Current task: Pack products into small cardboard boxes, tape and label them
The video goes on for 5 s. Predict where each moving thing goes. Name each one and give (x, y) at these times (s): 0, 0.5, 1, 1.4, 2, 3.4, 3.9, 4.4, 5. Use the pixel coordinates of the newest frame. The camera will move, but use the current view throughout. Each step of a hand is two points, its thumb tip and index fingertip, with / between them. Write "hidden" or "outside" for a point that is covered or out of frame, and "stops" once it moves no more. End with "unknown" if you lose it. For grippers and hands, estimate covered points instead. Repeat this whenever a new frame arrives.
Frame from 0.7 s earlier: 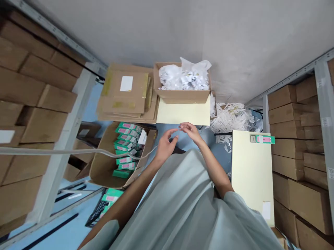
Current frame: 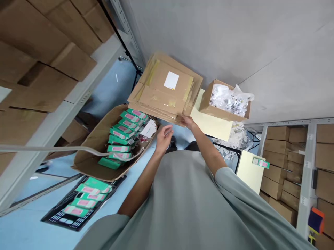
small cardboard box with white label: (168, 87) (167, 89) (166, 85) (174, 83) (259, 160) (265, 202) (267, 195) (265, 195) (267, 199)
left hand: (174, 130)/(171, 127) (165, 122)/(164, 120) (160, 113)/(158, 114) (165, 108)/(162, 111) (248, 153)/(243, 146) (265, 185)/(266, 183) (266, 182)/(261, 177) (260, 188)/(261, 184) (267, 191)/(263, 188)
right hand: (179, 114)/(181, 116) (175, 112)/(179, 113) (175, 107)/(178, 108) (180, 121)/(186, 122) (274, 197)/(275, 198) (258, 224)/(255, 224) (267, 215)/(258, 210) (268, 213)/(263, 209) (267, 211)/(258, 205)

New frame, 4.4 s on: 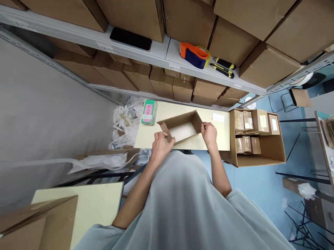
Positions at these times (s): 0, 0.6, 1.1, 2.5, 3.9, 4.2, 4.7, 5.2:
small cardboard box with white label: (182, 128) (186, 125) (184, 128) (184, 125) (196, 127) (191, 130) (176, 129) (182, 124)
left hand: (173, 138)/(167, 136) (174, 131)/(174, 129) (174, 130)/(173, 127) (176, 125)/(173, 124) (188, 128)/(186, 126) (184, 131)/(183, 129) (171, 128)/(171, 126) (174, 125)/(173, 124)
right hand: (201, 124)/(200, 125) (198, 129)/(196, 133) (200, 128)/(203, 125) (199, 125)/(201, 124) (211, 129)/(213, 127) (207, 130)/(209, 128) (195, 131)/(197, 128) (197, 126)/(199, 124)

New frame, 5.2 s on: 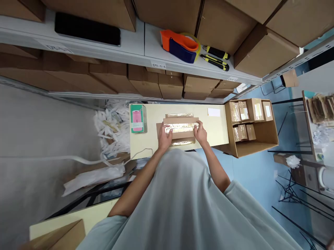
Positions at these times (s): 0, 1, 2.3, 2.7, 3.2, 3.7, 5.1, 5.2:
small cardboard box with white label: (180, 128) (184, 126) (170, 129) stops
orange and blue tape dispenser: (181, 47) (181, 47) (178, 41) (170, 73) (171, 119) (169, 127) (186, 131) (186, 131)
left hand: (171, 129)/(169, 127) (170, 127)/(168, 127) (164, 70)/(170, 69) (166, 105)/(166, 102) (168, 135)/(166, 131) (146, 140)/(142, 127) (167, 162)/(163, 145) (166, 163)/(164, 146)
right hand: (196, 125)/(196, 122) (195, 124)/(194, 121) (181, 52)/(184, 43) (171, 82)/(172, 77) (167, 131)/(168, 123) (165, 142)/(166, 133) (187, 137)/(185, 139) (187, 138)/(186, 140)

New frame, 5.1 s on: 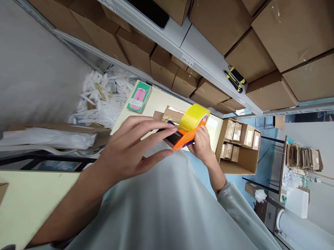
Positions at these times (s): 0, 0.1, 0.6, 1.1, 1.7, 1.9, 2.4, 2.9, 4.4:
orange and blue tape dispenser: (188, 129) (188, 129) (188, 132) (187, 135) (182, 142) (181, 143) (185, 144) (186, 144) (188, 138)
left hand: (172, 149)/(176, 131) (171, 149)/(176, 133) (159, 135)/(170, 136) (152, 141)/(167, 145) (156, 150)/(167, 148) (157, 150)/(169, 145) (150, 149)/(174, 153) (170, 149)/(183, 148) (153, 134)/(159, 132)
right hand: (187, 136)/(184, 136) (187, 136)/(185, 138) (186, 138)/(184, 139) (187, 141)/(183, 142) (181, 151)/(178, 148) (180, 152)/(178, 149) (183, 151)/(180, 149) (181, 153)/(180, 149) (187, 147)/(190, 144)

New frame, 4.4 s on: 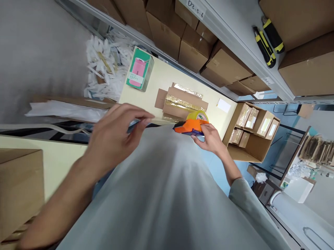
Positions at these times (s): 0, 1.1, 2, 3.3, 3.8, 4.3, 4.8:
orange and blue tape dispenser: (193, 125) (185, 108) (206, 114) (220, 114) (236, 10) outside outside
left hand: (147, 122)/(154, 120) (166, 100)/(164, 100) (169, 101)/(167, 100) (176, 100)/(173, 89) (234, 33)/(239, 38) (201, 19)/(208, 24) (160, 102)/(163, 100)
right hand: (191, 135)/(195, 132) (176, 110)/(193, 113) (201, 116)/(211, 121) (220, 115)/(223, 118) (234, 34)/(236, 28) unknown

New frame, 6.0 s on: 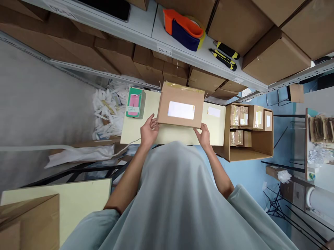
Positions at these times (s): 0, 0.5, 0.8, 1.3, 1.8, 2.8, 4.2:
small cardboard box with white label: (181, 106) (178, 117) (177, 111) (176, 111) (175, 113) (173, 111) (173, 111)
left hand: (159, 124)/(154, 114) (160, 112)/(154, 106) unknown
right hand: (195, 128)/(196, 122) (197, 114)/(195, 117) (201, 117)/(196, 118) (197, 117)/(195, 116) (191, 109)/(188, 102) (177, 115)/(174, 114) (174, 128)/(175, 129)

